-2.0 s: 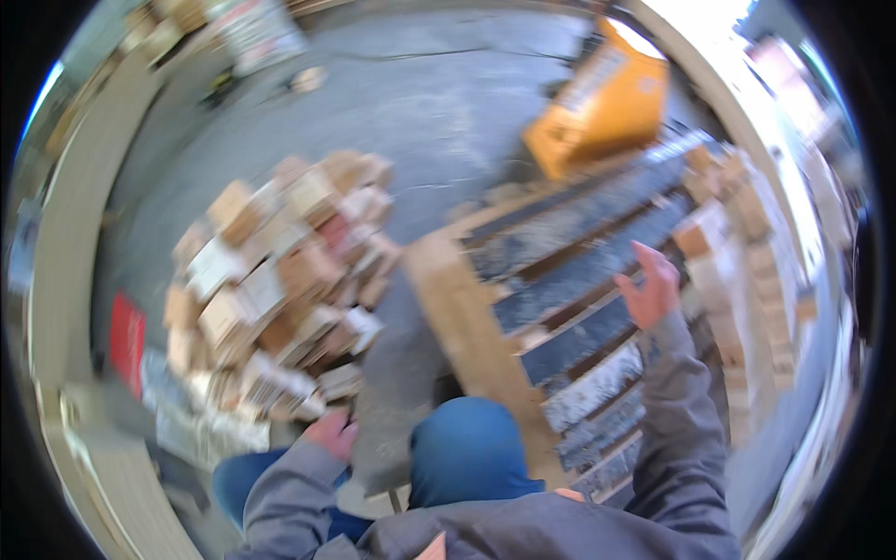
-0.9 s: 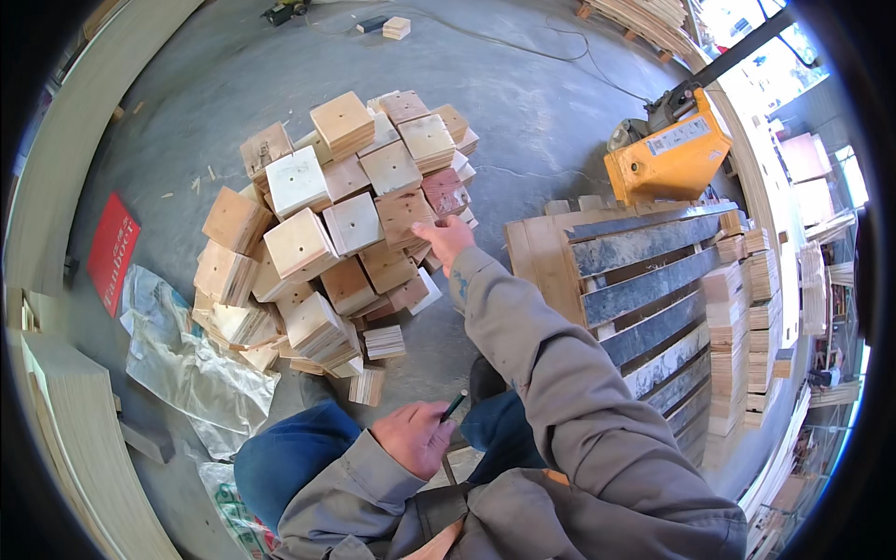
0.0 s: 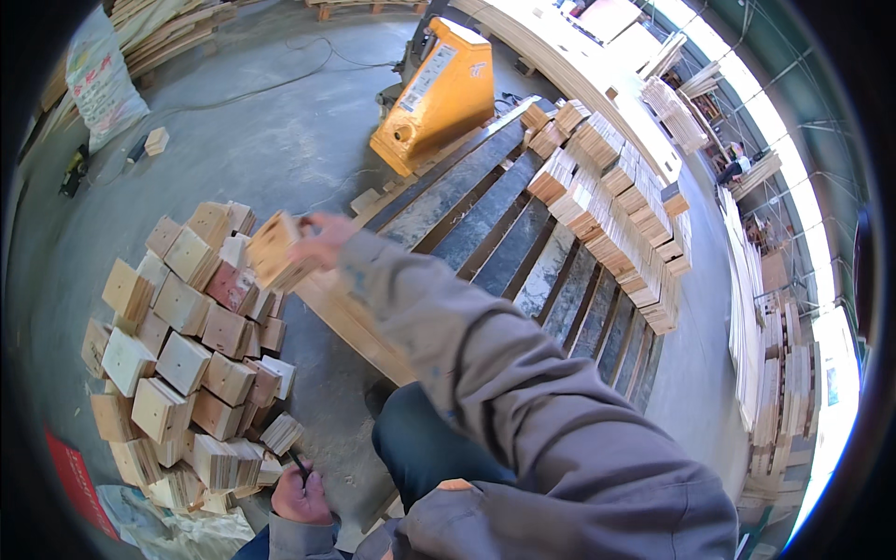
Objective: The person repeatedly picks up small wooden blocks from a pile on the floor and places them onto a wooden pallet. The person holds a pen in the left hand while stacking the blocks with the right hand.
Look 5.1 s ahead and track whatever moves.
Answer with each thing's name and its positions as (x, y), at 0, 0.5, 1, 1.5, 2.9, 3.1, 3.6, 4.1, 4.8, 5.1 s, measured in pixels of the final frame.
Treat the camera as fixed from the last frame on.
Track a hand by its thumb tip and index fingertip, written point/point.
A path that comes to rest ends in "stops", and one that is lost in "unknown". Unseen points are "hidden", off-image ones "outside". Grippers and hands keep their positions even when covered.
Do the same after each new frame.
dark green pen: (298, 463) (300, 456) (299, 459) (300, 462) (300, 456) (301, 466) (299, 465) (317, 451) (317, 498) (312, 505)
reddish-tan wooden block: (277, 252) (525, 152) (528, 141) (528, 139) (551, 138) (534, 143) (543, 140) stops
left hand: (314, 479)/(307, 469) (316, 469)/(307, 456) (318, 469)/(309, 459) (318, 471)/(310, 466) (316, 470)/(310, 468) (315, 475)/(310, 472) (315, 473)/(309, 467) (326, 470)/(322, 467) (327, 512)/(312, 500) (323, 515)/(307, 500)
right hand: (294, 255)/(302, 226) (518, 142)/(547, 139) (520, 171)/(521, 164) (525, 158)/(523, 133) (544, 156)/(549, 154) (542, 160)/(547, 153) (520, 172)/(527, 164) (375, 232)/(370, 198) (205, 262)/(224, 237) (204, 250)/(224, 246)

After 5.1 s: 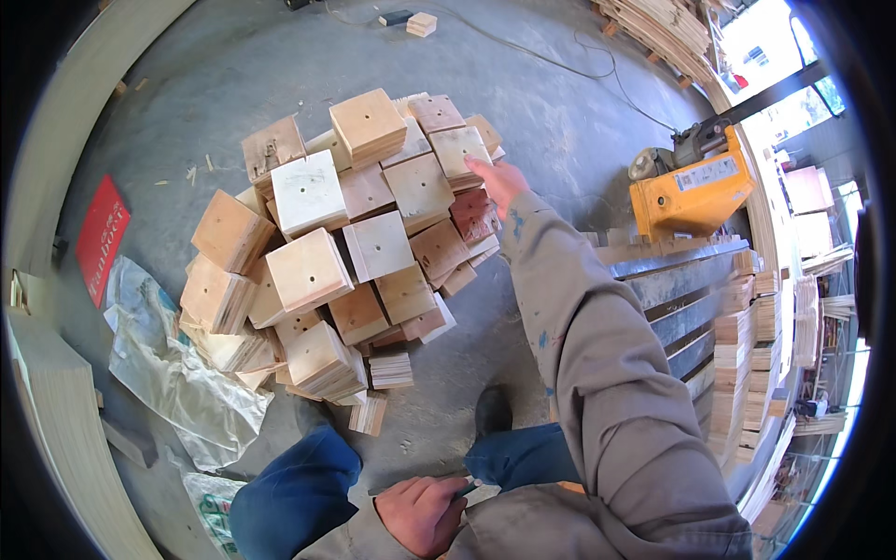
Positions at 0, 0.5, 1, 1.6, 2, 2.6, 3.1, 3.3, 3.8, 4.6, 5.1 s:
dark green pen: (462, 490) (475, 480) (465, 466) (446, 421) (451, 418) (447, 418) (442, 417) (445, 419) (440, 417) stops
pale plywood block: (459, 154) (463, 167) (547, 258) (724, 290) (732, 275) (729, 272) (732, 295) stops
left hand: (463, 503)/(464, 485) (476, 491)/(474, 475) (466, 474)/(463, 462) (455, 437)/(449, 433) (461, 435)/(451, 430) (457, 435)/(451, 426) (451, 435)/(441, 427) (456, 435)/(447, 424) (449, 434)/(441, 424) stops
right hand: (470, 161)/(480, 171) (482, 171)/(485, 172) (584, 243)/(568, 236) (728, 276)/(742, 287) (701, 310)/(714, 300) (713, 285)/(728, 265) (706, 316)/(713, 304) (708, 315)/(710, 307) (715, 293)/(717, 283) (700, 309)/(704, 297) (671, 375)/(681, 361)

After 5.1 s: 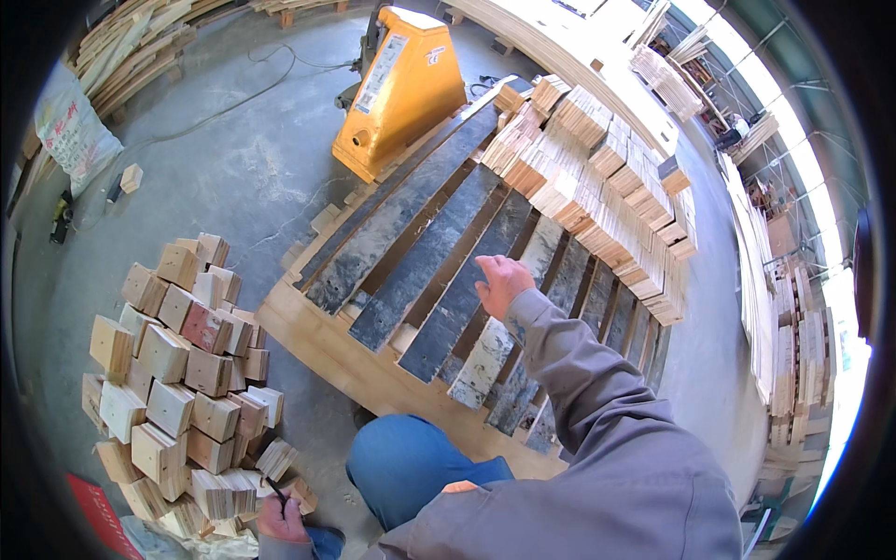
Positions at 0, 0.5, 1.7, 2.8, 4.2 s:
dark green pen: (276, 493) (226, 515) (220, 539) (184, 476) hidden
grey-white wooden block: (169, 407) (169, 407) (169, 409) (641, 346) hidden
left hand: (291, 501)/(285, 492) (238, 520)/(231, 511) (232, 552)/(217, 545) (197, 483)/(194, 482) (242, 503)/(235, 491)
right hand: (480, 284)/(479, 263) (392, 348)/(381, 300) (178, 395)/(186, 384) (636, 350)/(656, 346) (624, 304)/(642, 304)

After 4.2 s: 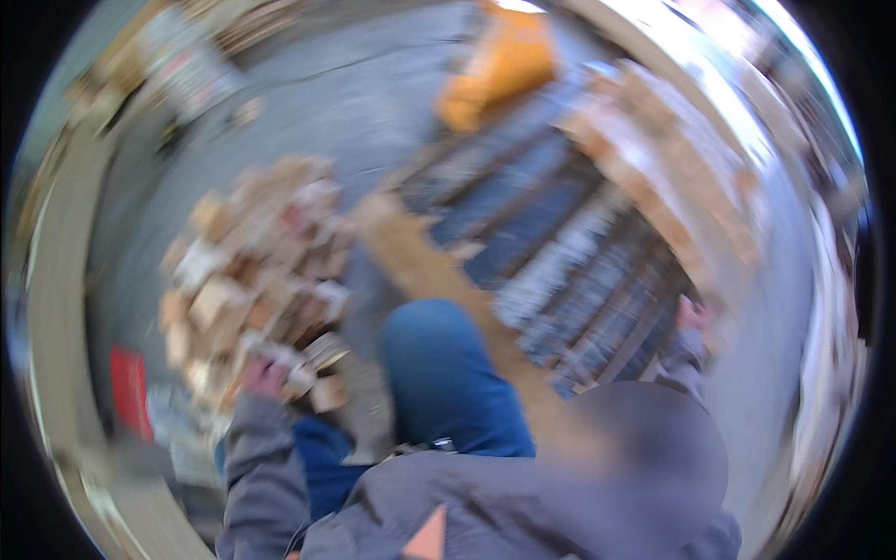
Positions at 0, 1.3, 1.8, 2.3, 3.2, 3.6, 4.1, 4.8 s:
dark green pen: hidden (230, 359) (246, 350) (250, 344) (247, 353) (247, 359) (259, 361) (287, 367)
cream wooden block: hidden (213, 314) (434, 214) (688, 329) (716, 311) stops
left hand: (281, 368)/(279, 358) (237, 378)/(226, 368) (253, 350)/(253, 345) (260, 356)/(261, 354) (257, 367)/(257, 364) (258, 371)/(258, 367) (269, 401)/(266, 397) (294, 388)/(284, 377)
right hand: (684, 291)/(702, 299) (238, 295)/(245, 293) (469, 232)/(503, 180) (669, 334)/(697, 334) (676, 330)/(691, 333) (674, 329)/(695, 329) (652, 304)/(671, 302) (292, 285)/(314, 249)

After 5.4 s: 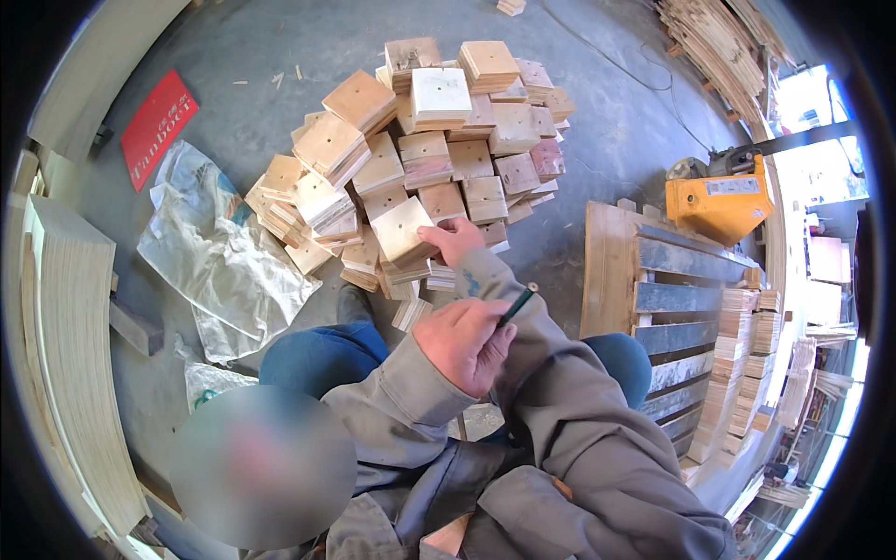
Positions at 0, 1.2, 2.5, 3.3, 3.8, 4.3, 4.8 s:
dark green pen: (515, 305) (438, 250) (426, 252) (524, 299) (527, 318) (530, 324) (492, 314)
light tan plywood block: (405, 230) (694, 452) (687, 456) hidden hidden hidden hidden
tan wooden block: (484, 199) (484, 199) (484, 199) (484, 199) (479, 199) (478, 207) (546, 216)
left hand: (507, 330)/(505, 310) (439, 270)/(436, 267) (426, 273)/(423, 268) (525, 322)/(521, 309) (521, 334)/(523, 316) (526, 341)/(529, 318) (508, 310)/(509, 299)
right hand: (420, 231)/(438, 227) (688, 448)/(689, 463) (664, 446)/(673, 450) (631, 253)/(648, 233) (482, 217)/(495, 223) (484, 210)/(495, 222) (546, 223)/(556, 194)

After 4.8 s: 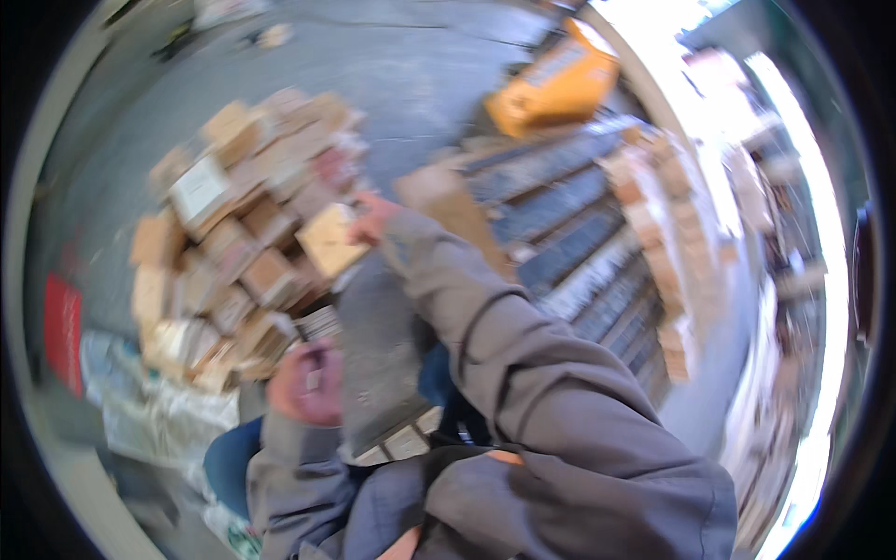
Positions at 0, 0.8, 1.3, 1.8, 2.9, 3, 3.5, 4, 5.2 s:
dark green pen: (314, 371) (280, 331) (288, 331) (293, 335) (334, 371) (326, 379) (323, 387) (302, 354) (292, 343)
tan wooden block: (333, 239) (654, 300) (668, 300) (671, 303) hidden hidden hidden hidden (670, 306)
beige wooden block: (273, 177) (273, 177) (273, 177) (273, 177) (273, 177) (276, 175) (297, 173) (532, 224) (656, 282)
left hand: (326, 359)/(321, 348) (294, 346)/(293, 341) (300, 348)/(298, 345) (305, 350)/(304, 347) (342, 386)/(327, 374) (335, 391)/(321, 381) (329, 398)/(317, 387) (320, 366)/(318, 357) (306, 360)/(303, 356)
right hand: (347, 240)/(350, 202) (639, 308)/(667, 306) (639, 307)/(654, 303) (637, 307)/(659, 297) (298, 191)/(318, 144) (280, 188)/(307, 138) (294, 191)/(328, 149) (537, 240)/(557, 211) (651, 277)/(652, 275)

